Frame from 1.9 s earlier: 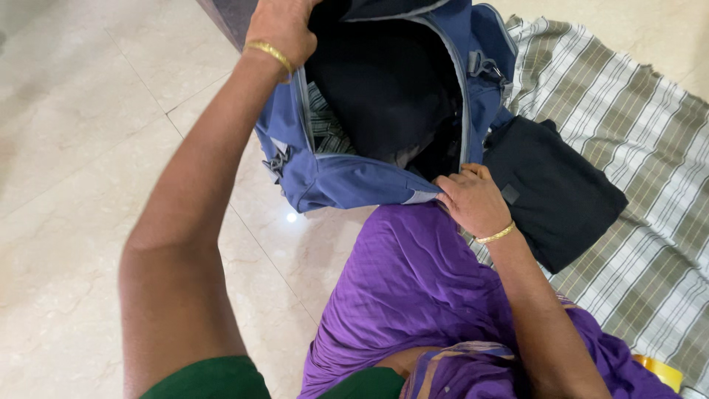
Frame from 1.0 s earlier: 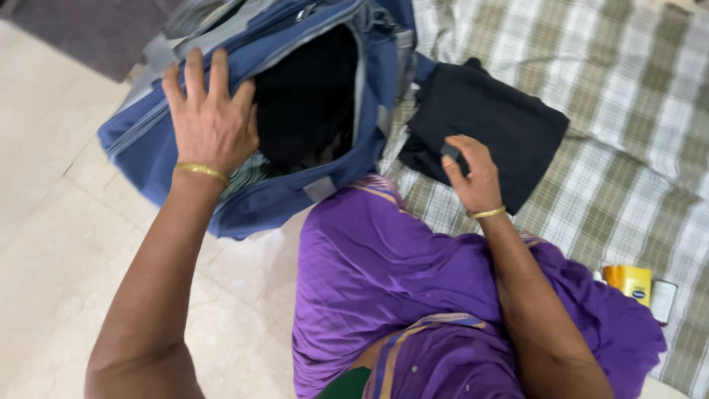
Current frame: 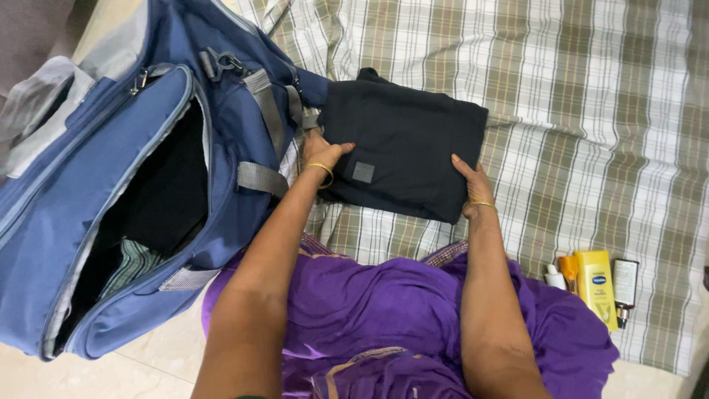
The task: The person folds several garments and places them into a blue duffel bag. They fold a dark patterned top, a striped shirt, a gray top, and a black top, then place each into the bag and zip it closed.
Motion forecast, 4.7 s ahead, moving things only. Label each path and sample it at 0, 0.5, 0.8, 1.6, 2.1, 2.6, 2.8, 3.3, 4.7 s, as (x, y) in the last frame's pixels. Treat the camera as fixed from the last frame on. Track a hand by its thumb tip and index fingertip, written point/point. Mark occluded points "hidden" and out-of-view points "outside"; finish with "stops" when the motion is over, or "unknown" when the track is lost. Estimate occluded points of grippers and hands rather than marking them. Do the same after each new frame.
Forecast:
blue duffel bag: (138, 183) (138, 183) (138, 183) (138, 183) (138, 183) (138, 183) (138, 183) (138, 183) (109, 186)
folded black top: (403, 150) (409, 151) (413, 153) (451, 183) (444, 247) (458, 276) (461, 268) (402, 277) (229, 215)
left hand: (350, 147)/(317, 130) (355, 152)/(337, 137) (355, 150)/(360, 147) (334, 187)/(354, 176) (343, 243)/(357, 236) (421, 331)/(406, 276) (442, 355)/(403, 287) (446, 393)/(390, 317) outside
right hand: (453, 159)/(459, 153) (450, 167)/(446, 162) (457, 164)/(452, 150) (559, 214)/(535, 201) (547, 285)/(528, 268) (487, 332)/(543, 275) (475, 319)/(510, 272) (411, 359)/(418, 276) (193, 239)/(185, 179)

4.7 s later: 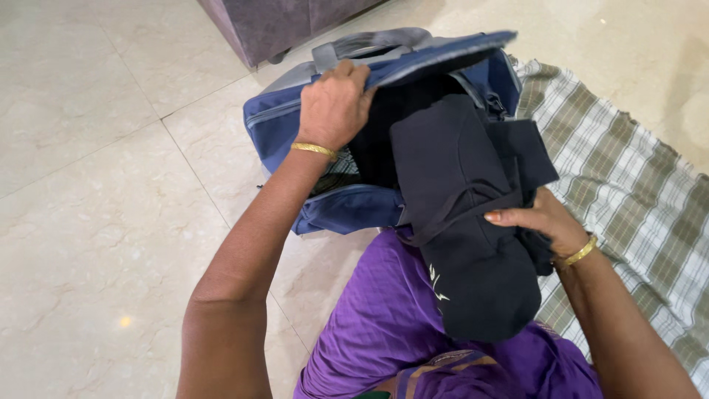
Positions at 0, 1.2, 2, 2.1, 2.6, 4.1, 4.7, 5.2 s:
blue duffel bag: (371, 133) (365, 115) (363, 133) (363, 132) (362, 130) (362, 146) (372, 138) (362, 135)
folded black top: (471, 211) (415, 140) (362, 169) (367, 172) (358, 156) (389, 170) (389, 170) hidden
left hand: (373, 93)/(363, 82) (361, 140)/(372, 113) (325, 166)/(311, 157) (317, 162)/(304, 164) (298, 161)/(292, 150) (326, 202)/(318, 181) (296, 188)/(270, 160) (270, 179)/(256, 151)
right hand: (496, 215)/(490, 172) (309, 123)/(314, 105) (353, 119)/(360, 105) (363, 116)/(370, 102) (358, 106)/(357, 95) (507, 286)/(506, 273) (480, 150)/(483, 142) (440, 94)/(470, 85)

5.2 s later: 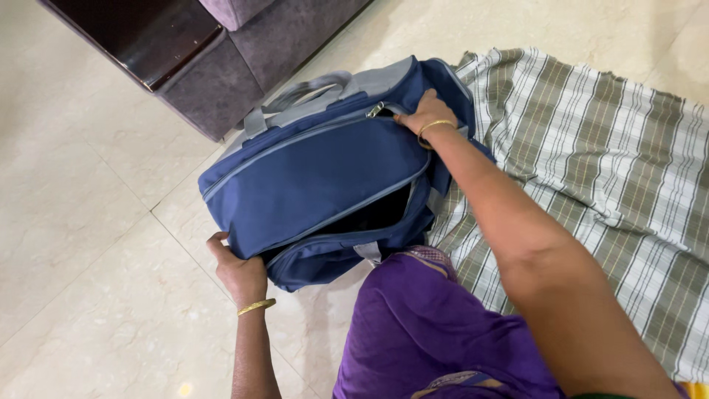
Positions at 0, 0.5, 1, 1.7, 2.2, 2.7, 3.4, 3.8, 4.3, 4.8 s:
blue duffel bag: (338, 177) (349, 185) (577, 236) (635, 269) (628, 262) (617, 262) (627, 258) (643, 265) (659, 276) (659, 287)
left hand: (248, 258)/(227, 235) (236, 223)/(219, 218) (435, 183)/(430, 168) (493, 227)/(499, 187) (696, 247)/(701, 236) (705, 253)/outside outside outside outside outside
right hand: (401, 121)/(430, 102) (468, 92)/(479, 83) outside outside outside outside outside outside outside outside

